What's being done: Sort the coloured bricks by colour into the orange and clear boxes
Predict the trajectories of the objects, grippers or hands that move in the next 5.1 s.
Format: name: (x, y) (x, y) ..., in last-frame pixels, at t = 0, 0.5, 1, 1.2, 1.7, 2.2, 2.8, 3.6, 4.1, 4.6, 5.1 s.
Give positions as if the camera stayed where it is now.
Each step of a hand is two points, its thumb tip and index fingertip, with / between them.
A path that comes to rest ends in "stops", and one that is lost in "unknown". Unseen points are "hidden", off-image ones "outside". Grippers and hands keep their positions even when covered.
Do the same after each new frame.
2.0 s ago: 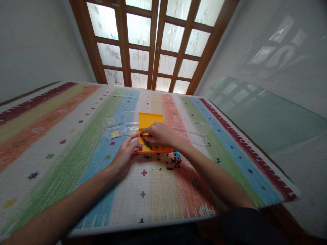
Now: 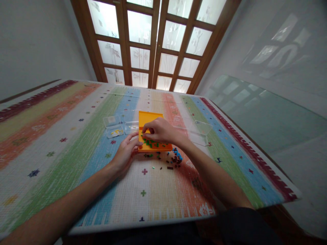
orange hinged box: (153, 130) (149, 129) (147, 128) (147, 128) (147, 129) (150, 129) (151, 129) (148, 128) (147, 127) (148, 127) (150, 129)
small green brick: (151, 156) (151, 156) (151, 155) (151, 155) (152, 144) (144, 135) hidden hidden hidden hidden hidden
small green brick: (153, 167) (153, 167) (153, 167) (153, 167) (153, 167) (153, 167) (153, 167) (153, 167) (154, 168) (154, 163) (159, 132)
left hand: (144, 143)/(142, 133) (141, 140)/(138, 131) (139, 138)/(135, 129) (139, 139)/(136, 129) (140, 140)/(138, 130) (143, 141)/(139, 132) (143, 142)/(140, 132) (141, 140)/(137, 130) (140, 140)/(137, 130) (141, 140)/(137, 130) (143, 141)/(139, 132)
right hand: (144, 134)/(143, 135) (161, 162)/(161, 166) (152, 157)/(150, 157) (152, 158)/(152, 157) (152, 146)/(152, 148) (145, 135)/(145, 135) (143, 135)/(143, 135) (155, 136)/(157, 141) (156, 172)/(157, 174) (154, 166)/(156, 168) (159, 134)/(160, 134)

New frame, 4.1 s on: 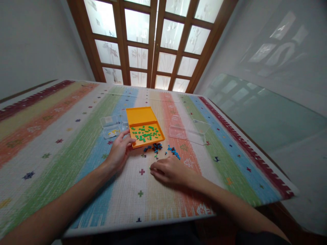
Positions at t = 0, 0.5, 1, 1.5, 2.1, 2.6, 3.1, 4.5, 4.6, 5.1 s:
orange hinged box: (144, 127) (145, 127) (147, 129) (146, 129) (145, 128) (148, 128) (147, 127) (158, 118) (157, 119) (157, 122)
small green brick: (151, 168) (151, 163) (156, 132) hidden hidden hidden hidden hidden hidden hidden
small green brick: (157, 158) (157, 158) (157, 158) (157, 158) (154, 156) (157, 126) hidden hidden hidden hidden
left hand: (137, 140)/(134, 130) (137, 140)/(134, 130) (139, 141)/(136, 132) (138, 141)/(135, 131) (136, 140)/(133, 130) (139, 142)/(136, 131) (137, 139)/(135, 129) (128, 126)/(130, 131) (128, 128)/(131, 132) (131, 131)/(133, 136)
right hand: (153, 172)/(154, 174) (152, 166)/(154, 168) (156, 133)/(157, 134) (161, 146)/(162, 148) (154, 158)/(156, 160) (157, 126)/(158, 129) (162, 126)/(162, 128) (163, 128)/(160, 130) (162, 131)/(159, 133) (162, 131)/(161, 131)

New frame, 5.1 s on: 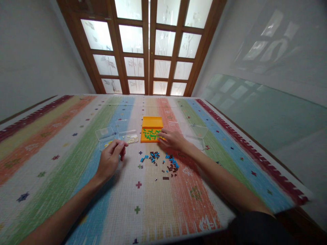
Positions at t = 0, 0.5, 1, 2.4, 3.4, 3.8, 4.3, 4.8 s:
clear pinkish hinged box: (174, 130) (176, 133) (172, 133) (140, 138) (151, 153) (148, 150) (148, 148) (143, 143)
flat brown brick: hidden hidden hidden (170, 156) (152, 154) (148, 153) (150, 152) (150, 147)
left hand: (124, 143)/(127, 148) (128, 149)/(125, 162) (143, 159)/(140, 142) (138, 152)/(128, 131) (150, 166)/(143, 140) (148, 164)/(141, 138) (147, 163)/(139, 138) (142, 157)/(133, 134)
right hand: (159, 139)/(159, 139) (179, 145)/(178, 146) (174, 149)/(172, 152) (172, 157)/(170, 158) (155, 155)/(154, 156) (150, 153)/(150, 154) (152, 153)/(151, 155) (160, 147)/(159, 150)

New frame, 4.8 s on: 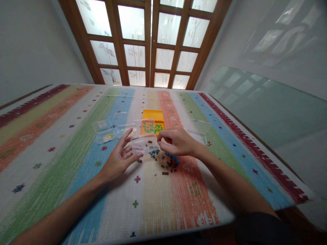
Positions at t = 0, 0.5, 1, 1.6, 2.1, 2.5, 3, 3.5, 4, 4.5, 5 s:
clear pinkish hinged box: (143, 138) (132, 133) (132, 133) (133, 134) (133, 134) (133, 133) (133, 133) (135, 134) (152, 147) (151, 148) (135, 135)
flat brown brick: (150, 142) (142, 135) (142, 136) (143, 136) stops
left hand: (141, 152)/(133, 128) (134, 145)/(123, 123) (134, 145)/(123, 124) (134, 145)/(125, 125) (135, 145)/(126, 124) (135, 145)/(126, 124) (135, 146)/(126, 125) (138, 147)/(128, 126) (150, 162)/(144, 135) (150, 162)/(143, 136) (139, 148)/(128, 127)
right hand: (160, 142)/(159, 145) (160, 147)/(155, 150) (160, 146)/(158, 148) (164, 144)/(160, 145) (165, 143)/(163, 146) (167, 144)/(162, 147) (165, 146)/(162, 148) (160, 141)/(159, 143) (148, 150)/(146, 152) (147, 153)/(139, 150) (163, 142)/(164, 144)

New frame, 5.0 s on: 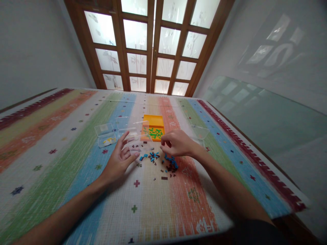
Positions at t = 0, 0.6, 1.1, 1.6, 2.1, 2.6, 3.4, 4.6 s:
clear pinkish hinged box: (136, 139) (135, 138) (151, 150) (146, 147) (133, 138) (134, 139) (134, 139) (145, 147)
left hand: (139, 152)/(129, 131) (138, 150)/(131, 133) (147, 163)/(144, 141) (145, 159)/(141, 139) (136, 150)/(131, 133) (136, 150)/(131, 134) (137, 151)/(131, 135) (144, 159)/(140, 141)
right hand: (162, 147)/(163, 149) (157, 144)/(157, 145) (150, 152)/(153, 156) (154, 146)/(157, 151) (163, 155)/(157, 157) (162, 154)/(157, 157) (160, 159)/(159, 157) (158, 151)/(154, 151)

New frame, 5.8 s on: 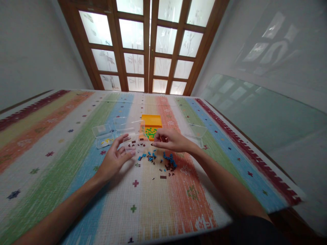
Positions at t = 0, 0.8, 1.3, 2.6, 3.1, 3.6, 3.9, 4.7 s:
clear pinkish hinged box: (132, 138) (146, 147) (132, 139) (132, 139) (132, 139) (147, 150) stops
left hand: (136, 150)/(130, 135) (143, 161)/(140, 142) (135, 150)/(129, 136) (134, 150)/(129, 135) (135, 150)/(129, 135) (144, 163)/(142, 144) (145, 164)/(143, 145) (143, 162)/(140, 144)
right hand: (152, 144)/(156, 144) (155, 151)/(156, 152) (159, 158)/(155, 159) (151, 158)/(151, 158) (152, 159)/(152, 158) (149, 153)/(151, 151) (148, 155)/(149, 153) (148, 153)/(147, 153)

